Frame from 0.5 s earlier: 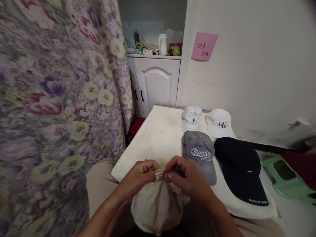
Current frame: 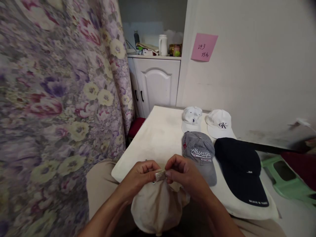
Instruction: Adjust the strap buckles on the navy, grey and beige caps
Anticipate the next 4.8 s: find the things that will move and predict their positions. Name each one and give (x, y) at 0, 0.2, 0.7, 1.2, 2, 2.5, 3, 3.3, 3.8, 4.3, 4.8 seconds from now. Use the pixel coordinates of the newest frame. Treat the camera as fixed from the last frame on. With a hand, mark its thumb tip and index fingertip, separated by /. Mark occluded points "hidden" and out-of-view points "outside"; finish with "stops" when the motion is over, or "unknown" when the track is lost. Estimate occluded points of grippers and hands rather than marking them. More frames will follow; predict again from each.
left hand: (164, 173)/(160, 177) (163, 172)/(161, 176) (164, 173)/(160, 178) (162, 171)/(158, 177) (162, 173)/(159, 177) (163, 175)/(160, 181) (164, 178)/(160, 184) (166, 180)/(160, 185) stops
right hand: (165, 175)/(168, 171) (166, 174)/(167, 171) (166, 174)/(167, 170) (166, 175)/(167, 173) (165, 175)/(164, 171) (166, 180)/(167, 176) (166, 180)/(169, 180) (169, 181)/(173, 184) (167, 184)/(171, 187) (168, 185)/(171, 181) (169, 183)/(169, 183)

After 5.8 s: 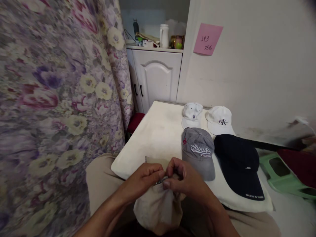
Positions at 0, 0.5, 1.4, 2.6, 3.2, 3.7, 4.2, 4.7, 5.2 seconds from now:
beige baseball cap: (159, 206) (158, 206) (161, 207) (164, 203) (169, 201) (168, 196) (175, 193) (173, 191) (169, 183)
left hand: (167, 171)/(156, 183) (167, 172)/(158, 182) (166, 175)/(158, 189) (164, 186)/(169, 173) (159, 184)/(166, 166) (167, 166)/(171, 171) (174, 175)/(180, 164) (171, 170)/(173, 161) (169, 164)/(171, 156)
right hand: (164, 187)/(170, 177) (165, 183)/(169, 178) (167, 187)/(171, 185) (171, 179)/(171, 180) (179, 176)/(178, 177) (179, 177)/(176, 177) (184, 170)/(180, 173) (176, 170)/(174, 162) (174, 163)/(173, 157)

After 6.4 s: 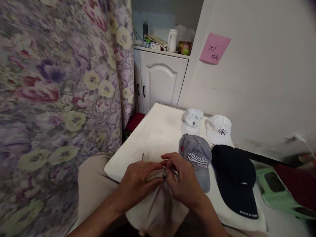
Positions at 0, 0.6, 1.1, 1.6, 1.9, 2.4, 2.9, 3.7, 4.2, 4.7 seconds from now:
left hand: (163, 178)/(164, 168) (163, 176)/(165, 168) (166, 176)/(166, 168) (167, 175)/(167, 167) (165, 174)/(167, 168) (167, 175)/(168, 168) (169, 173)/(169, 165) (169, 175)/(166, 167) (166, 178)/(162, 173) (163, 170)/(161, 179)
right hand: (169, 174)/(168, 173) (170, 173)/(163, 166) (170, 174)/(168, 174) stops

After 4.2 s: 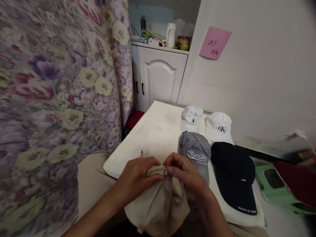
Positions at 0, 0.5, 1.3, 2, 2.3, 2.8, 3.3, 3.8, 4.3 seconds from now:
beige baseball cap: (159, 203) (158, 204) (158, 207) (159, 209) (161, 205) (159, 209) (157, 212) (153, 215) (153, 211)
left hand: (164, 175)/(160, 170) (160, 167)/(158, 177) (163, 170)/(160, 179) (164, 172)/(162, 180) (162, 169)/(158, 181) (161, 172)/(156, 185) (157, 181)/(150, 193) (155, 190)/(145, 201) (154, 194)/(145, 199)
right hand: (166, 170)/(168, 169) (166, 174)/(167, 170) (169, 180)/(169, 171) (166, 180)/(169, 173) (170, 180)/(170, 170) (166, 188)/(166, 174) (163, 188)/(163, 177) (163, 189)/(164, 181) (164, 187)/(167, 177)

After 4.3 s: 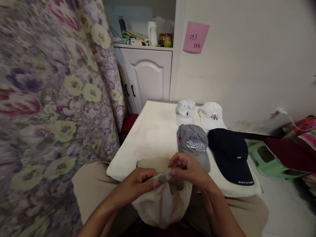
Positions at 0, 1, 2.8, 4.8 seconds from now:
beige baseball cap: (162, 197) (160, 189) (145, 157) (149, 158)
right hand: (169, 175)/(170, 167) (185, 156)/(181, 153) (161, 137)/(156, 138) (168, 138)/(160, 138)

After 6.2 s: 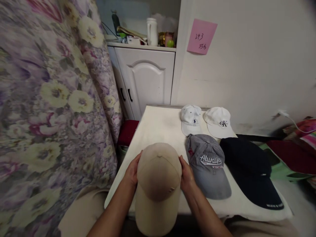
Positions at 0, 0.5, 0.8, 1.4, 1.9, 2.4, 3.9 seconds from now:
beige baseball cap: (159, 184) (158, 185) (158, 186) (158, 188) (161, 189) (159, 187) (165, 122)
left hand: (143, 150)/(148, 149) (141, 158)/(146, 157) unknown

